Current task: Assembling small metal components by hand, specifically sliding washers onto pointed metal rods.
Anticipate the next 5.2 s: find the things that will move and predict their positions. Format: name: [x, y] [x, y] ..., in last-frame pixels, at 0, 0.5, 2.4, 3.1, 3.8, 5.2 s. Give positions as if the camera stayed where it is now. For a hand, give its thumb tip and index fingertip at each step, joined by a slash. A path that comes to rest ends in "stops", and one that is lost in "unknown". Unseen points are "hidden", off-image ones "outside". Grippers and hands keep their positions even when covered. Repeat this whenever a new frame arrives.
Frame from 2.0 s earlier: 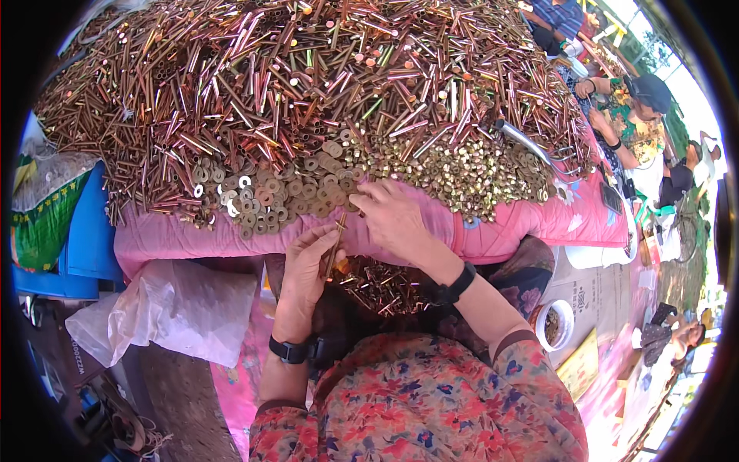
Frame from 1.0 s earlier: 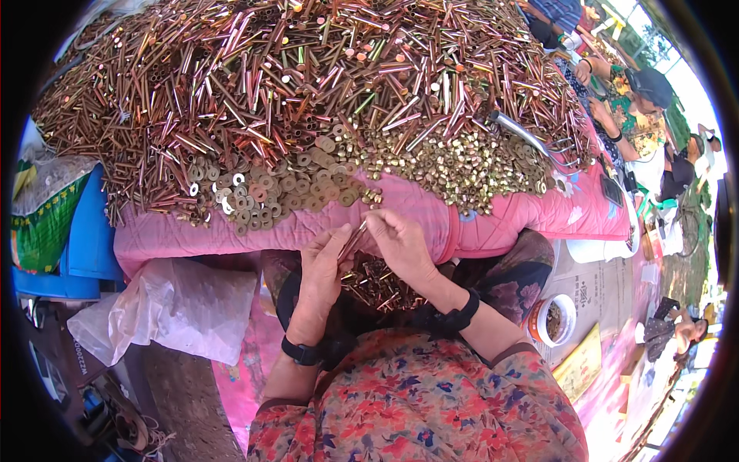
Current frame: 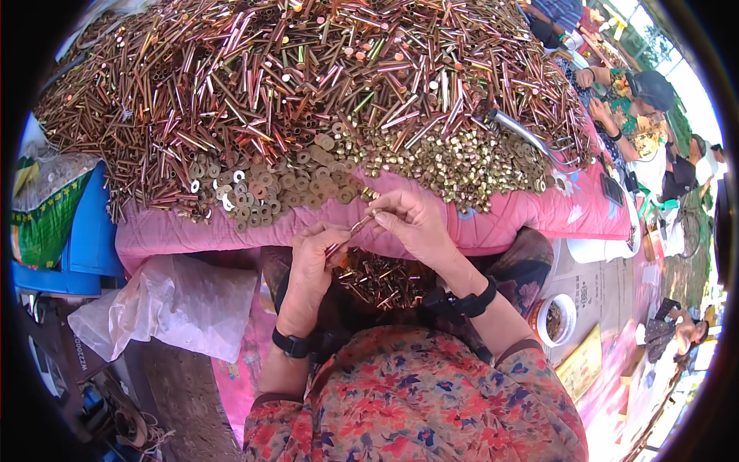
brass-coloured threaded bolt: [346, 237] [362, 241] hidden hidden hidden hidden
brass-coloured threaded bolt: hidden hidden hidden [330, 169] [329, 145] [346, 202]
left hand: [342, 231]/[343, 231] [354, 244]/[353, 243] [339, 162]/[333, 152] [322, 178]/[327, 165] [351, 150]/[349, 150] [332, 213]/[332, 215]
right hand: [379, 215]/[374, 208] [374, 229]/[382, 232] [371, 191]/[379, 190] [367, 193]/[374, 192] [367, 194]/[374, 194] [357, 192]/[363, 188]

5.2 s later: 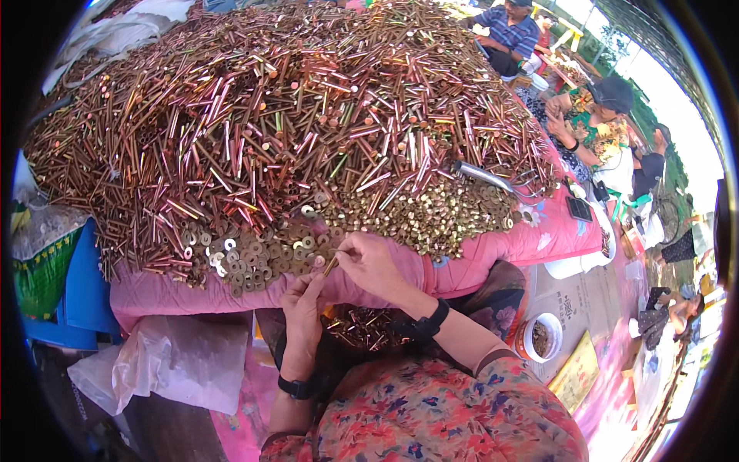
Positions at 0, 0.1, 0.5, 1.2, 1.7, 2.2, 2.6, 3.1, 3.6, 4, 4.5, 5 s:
brass-coloured threaded bolt: [329, 267] [329, 268] [313, 270] [303, 267] [319, 287] [323, 285] [325, 280] [327, 296] [343, 297] [341, 300] [343, 302] [347, 304]
copper-coloured metal sleeve: hidden hidden hidden [327, 245] [337, 275] [329, 279] [330, 274] [334, 290] [348, 295] [344, 298] [346, 300] [350, 302]
small brass nut: hidden hidden hidden hidden hidden hidden [346, 258] [346, 279] hidden hidden hidden [360, 298]
left hand: [317, 277]/[317, 279] [320, 277]/[321, 281] [303, 280]/[306, 283] [292, 276]/[293, 278] [309, 286]/[309, 285] [319, 290]/[322, 288] [318, 284]/[316, 288] [321, 290]/[322, 295] [334, 297]/[331, 300] [330, 300]/[328, 304] [335, 301]/[332, 306] [338, 302]/[335, 306]
right hand: [338, 257]/[343, 252] [342, 258]/[345, 255] [328, 221]/[333, 219] [349, 246]/[345, 237] [357, 267]/[351, 261] [355, 251]/[355, 248] [352, 256]/[353, 248] [353, 279]/[347, 274] [358, 286]/[358, 286] [354, 290]/[358, 291] [356, 295]/[361, 292] [354, 297]/[366, 296]

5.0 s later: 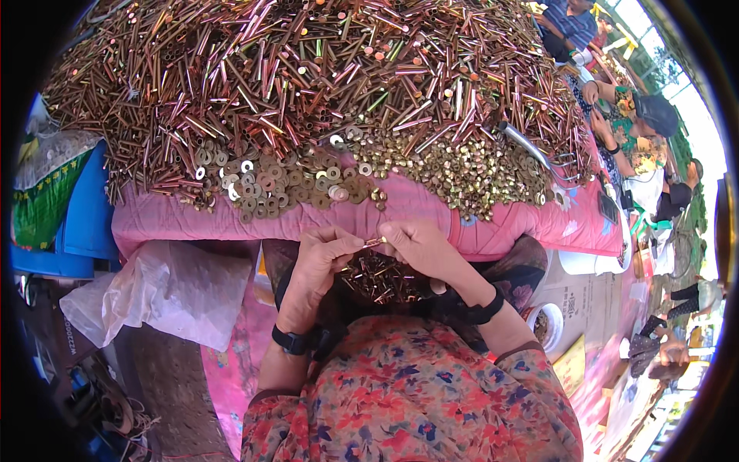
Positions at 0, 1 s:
left hand: [358, 240]/[354, 244] [358, 140]/[356, 134]
right hand: [378, 237]/[390, 239] [389, 185]/[392, 182]

